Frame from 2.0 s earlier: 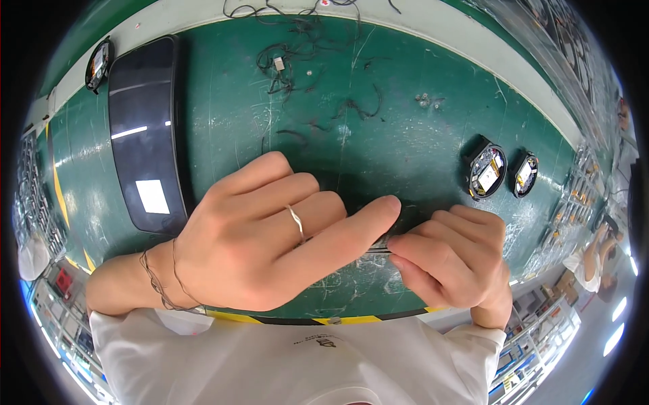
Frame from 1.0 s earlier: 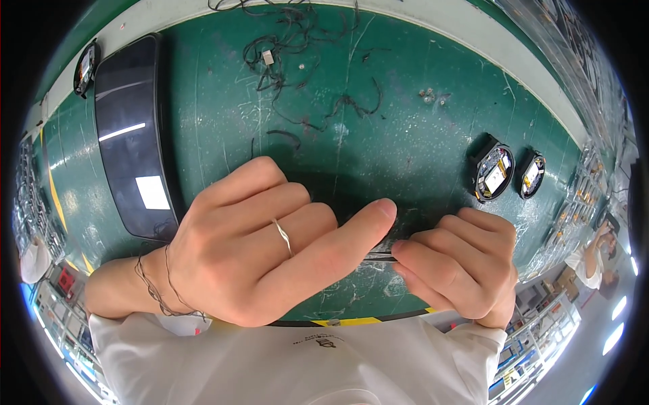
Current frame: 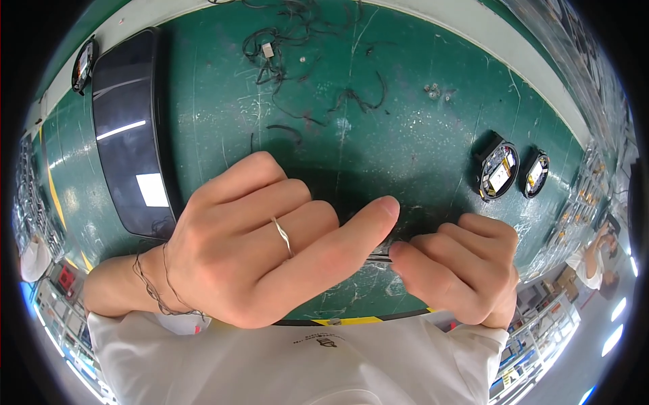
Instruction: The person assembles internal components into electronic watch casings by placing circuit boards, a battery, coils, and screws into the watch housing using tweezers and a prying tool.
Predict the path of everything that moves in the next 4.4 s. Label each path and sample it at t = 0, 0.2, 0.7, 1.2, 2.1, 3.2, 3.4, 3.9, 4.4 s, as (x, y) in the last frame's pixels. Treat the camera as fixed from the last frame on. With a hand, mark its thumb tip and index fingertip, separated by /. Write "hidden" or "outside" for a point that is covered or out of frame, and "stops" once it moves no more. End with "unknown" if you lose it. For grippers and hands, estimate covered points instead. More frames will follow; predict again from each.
black round watch casing: (375, 242) (373, 238) (359, 238) (361, 239) hidden (365, 254) (374, 254) (370, 255) hidden
metal tweezers: (383, 258) (382, 262) (376, 264) (394, 258) (423, 281) hidden hidden (433, 275) (426, 278)
left hand: (344, 250)/(369, 199) (342, 252)/(365, 199) (327, 256)/(352, 191) (331, 256)/(361, 197) (309, 270)/(360, 236) (317, 273)/(381, 245) (320, 275)/(383, 246) (322, 266)/(384, 253) (319, 260)/(374, 238)
right hand: (414, 262)/(407, 247) (414, 258)/(407, 256) (407, 261)/(407, 268) (420, 250)/(421, 248) (416, 259)/(410, 264) (395, 266)/(397, 260) (393, 265)/(412, 273) (390, 264)/(413, 276) (382, 272)/(409, 276)

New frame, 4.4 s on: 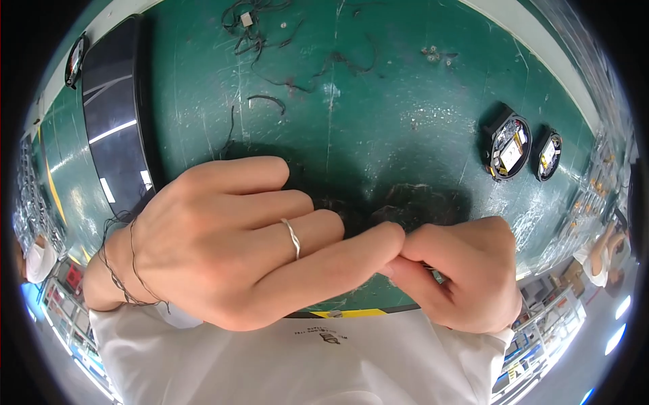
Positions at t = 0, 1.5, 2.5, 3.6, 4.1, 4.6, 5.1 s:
black round watch casing: hidden (366, 239) (365, 236) (365, 235) (352, 228) (339, 220) (338, 222)
metal tweezers: (432, 270) hidden hidden hidden (445, 265) (393, 242) (396, 239)
left hand: (315, 249)/(373, 224) (339, 242)/(382, 222) (326, 241)/(378, 219) (329, 241)/(379, 220) (340, 231)/(355, 204) (323, 220)/(323, 195) (323, 220)/(328, 196)
right hand: (384, 263)/(413, 268) (392, 257)/(415, 252) (379, 257)/(421, 246) (391, 246)/(430, 254) (423, 254)/(420, 242) (432, 234)/(424, 240) (408, 226)/(424, 232)

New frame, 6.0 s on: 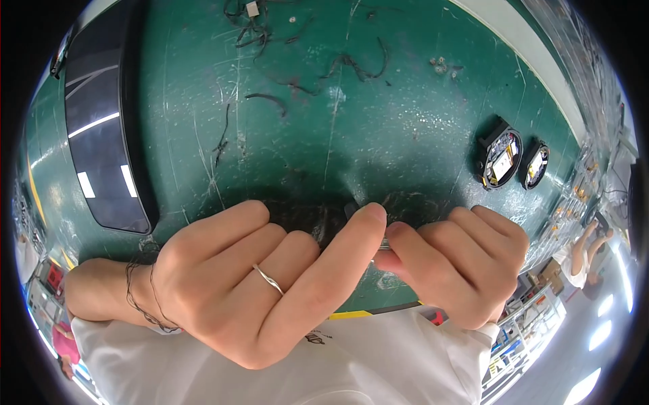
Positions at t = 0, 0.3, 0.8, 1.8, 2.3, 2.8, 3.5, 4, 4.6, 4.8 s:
black round watch casing: (347, 219) (348, 219) (346, 221) (339, 245) (324, 246) (334, 243) (326, 239) stops
metal tweezers: (384, 246) (385, 259) hidden hidden (410, 281) (412, 280) (359, 251) (360, 251) (358, 257) (360, 251)
left hand: (324, 235)/(323, 209) (325, 234)/(324, 207) (328, 234)/(327, 210) (325, 247)/(342, 229) (322, 247)/(333, 229) (333, 251)/(347, 230) (315, 240)/(349, 226) stops
right hand: (394, 240)/(405, 234) (385, 249)/(397, 224) (415, 236)/(409, 233) (387, 233)/(397, 241) (387, 239)/(389, 237) (389, 243)/(392, 243) (384, 244)/(386, 244) (381, 242)/(386, 245) (376, 247)/(383, 247) (376, 248)/(386, 242)

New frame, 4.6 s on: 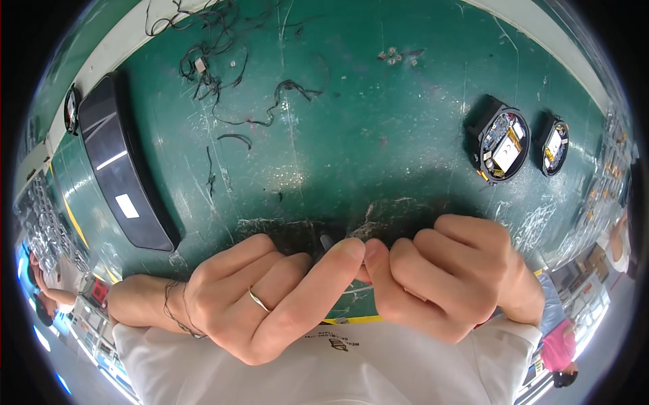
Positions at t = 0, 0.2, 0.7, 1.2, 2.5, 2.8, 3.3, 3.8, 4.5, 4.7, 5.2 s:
black round watch casing: (321, 250) (318, 248) (321, 249) (319, 247) (321, 251) (319, 251) (318, 250) (318, 248) (318, 247) (321, 244) (315, 282)
metal tweezers: (365, 262) (366, 256) (366, 257) (365, 258) (368, 253) (365, 255) (365, 255) (364, 253) (362, 257) (385, 258) (364, 251)
left hand: (319, 249)/(338, 236) (319, 248)/(336, 236) (317, 250)/(335, 236) (317, 245)/(335, 233) (326, 251)/(340, 238) (330, 249)/(340, 235) (327, 248)/(339, 236) (321, 245)/(336, 233) (314, 244)/(334, 233) (311, 248)/(330, 230) (314, 284)/(331, 239)
right hand: (385, 251)/(387, 252) (386, 252)/(390, 247) (386, 248)/(386, 251) (380, 248)/(391, 247) (395, 246)/(391, 251) (392, 246)/(391, 250) (389, 247)/(392, 249) (389, 243)/(392, 253) (386, 241)/(386, 249) (395, 245)/(382, 253) (392, 250)/(407, 264)

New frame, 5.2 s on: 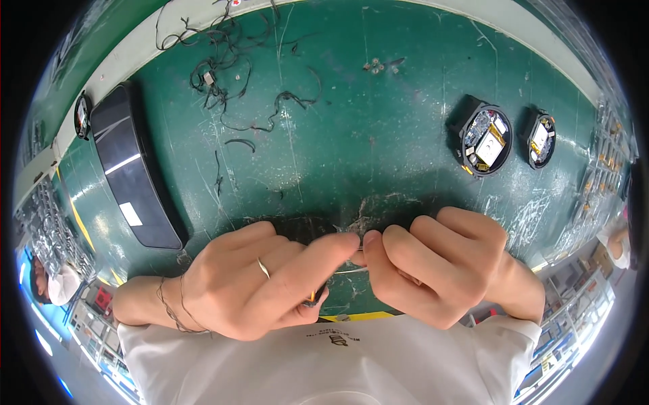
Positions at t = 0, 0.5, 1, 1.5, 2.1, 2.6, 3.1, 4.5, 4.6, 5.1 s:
black round watch casing: (315, 278) (321, 254) (322, 253) (322, 249) (322, 249) (322, 249) (322, 250) (328, 249) stops
left hand: (315, 282)/(329, 236) (319, 271)/(328, 252) (325, 272)/(331, 253) (328, 260)/(341, 247) (322, 259)/(340, 245) (326, 260)/(340, 246) (326, 272)/(325, 248) (324, 261)/(345, 247) (324, 261)/(345, 247) (326, 265)/(339, 247)
right hand: (388, 247)/(403, 260) (383, 247)/(389, 239) (374, 251)/(385, 251) (366, 245)/(386, 241) (380, 246)/(387, 252) (384, 238)/(408, 274) (385, 241)/(406, 274) (393, 246)/(406, 272) stops

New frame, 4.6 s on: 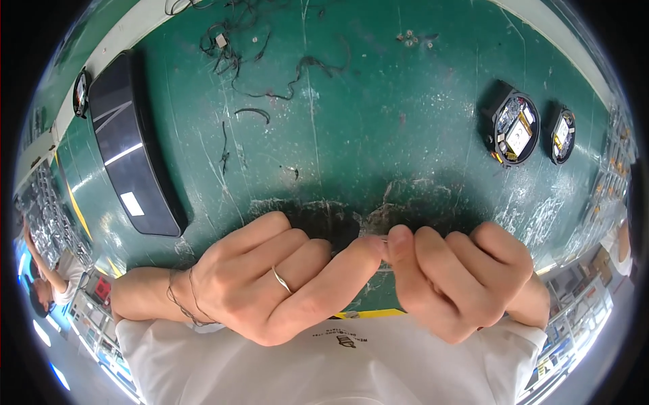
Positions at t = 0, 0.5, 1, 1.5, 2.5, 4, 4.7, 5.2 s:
black round watch casing: (343, 238) (345, 237) (344, 236) (344, 237) (332, 265) (338, 216) stops
metal tweezers: (385, 242) (386, 242) (388, 242) (387, 244) (387, 249) (393, 245) (395, 246) (384, 278)
left hand: (336, 251)/(364, 235) (339, 256)/(358, 236) (342, 258)/(356, 236) (335, 251)/(366, 234) (338, 267)/(327, 220) (336, 261)/(325, 209) (339, 267)/(328, 214) (339, 267)/(328, 214)
right hand: (415, 234)/(426, 264) (412, 235)/(427, 269) (407, 236)/(411, 236) (408, 238)/(405, 241) (415, 243)/(418, 230) (433, 245)/(416, 232) (435, 251)/(417, 237) (424, 269)/(406, 265)

